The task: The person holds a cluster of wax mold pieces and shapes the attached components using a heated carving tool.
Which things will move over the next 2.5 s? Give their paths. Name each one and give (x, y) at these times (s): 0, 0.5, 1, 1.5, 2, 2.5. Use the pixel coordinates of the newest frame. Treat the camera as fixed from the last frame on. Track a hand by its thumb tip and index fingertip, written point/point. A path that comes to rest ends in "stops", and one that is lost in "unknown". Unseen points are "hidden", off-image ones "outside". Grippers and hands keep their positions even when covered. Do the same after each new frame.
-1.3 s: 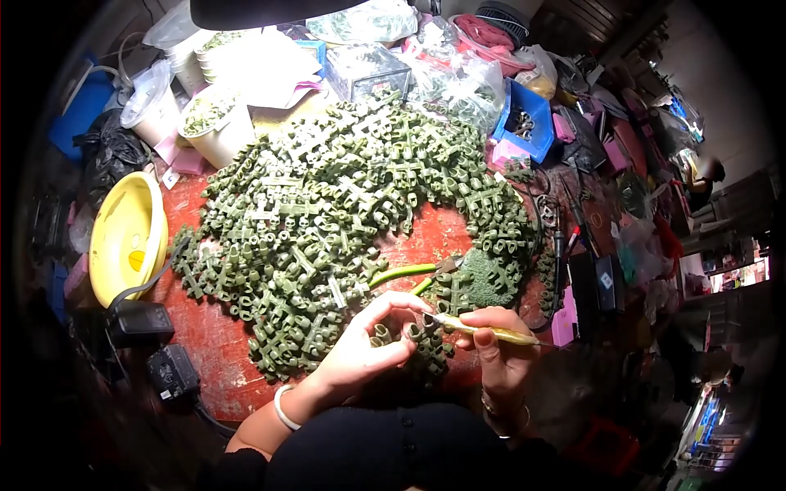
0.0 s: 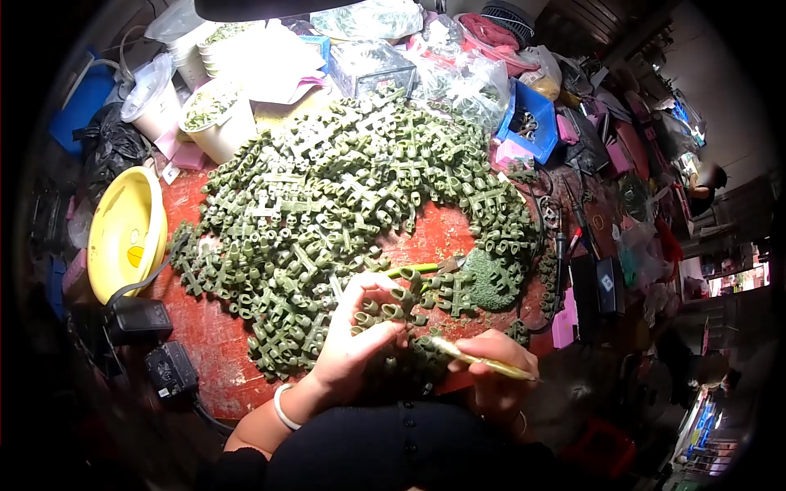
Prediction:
green wax mold cluster: (392, 312) (405, 308) (406, 320) (408, 326) (412, 330) (421, 334)
yellow-handled carving tool: (484, 361) (497, 333) (513, 333) (515, 321) (507, 315) (492, 325)
left hand: (402, 328)/(396, 290) (401, 327)/(399, 295) (393, 323)/(409, 292) (392, 326)/(409, 294) (391, 331)/(414, 302) (398, 337)/(419, 308)
right hand: (458, 371)/(459, 342) (484, 340)/(483, 316) (524, 338)/(507, 311) (523, 318)/(508, 300) (516, 310)/(499, 301) (455, 338)/(474, 322)

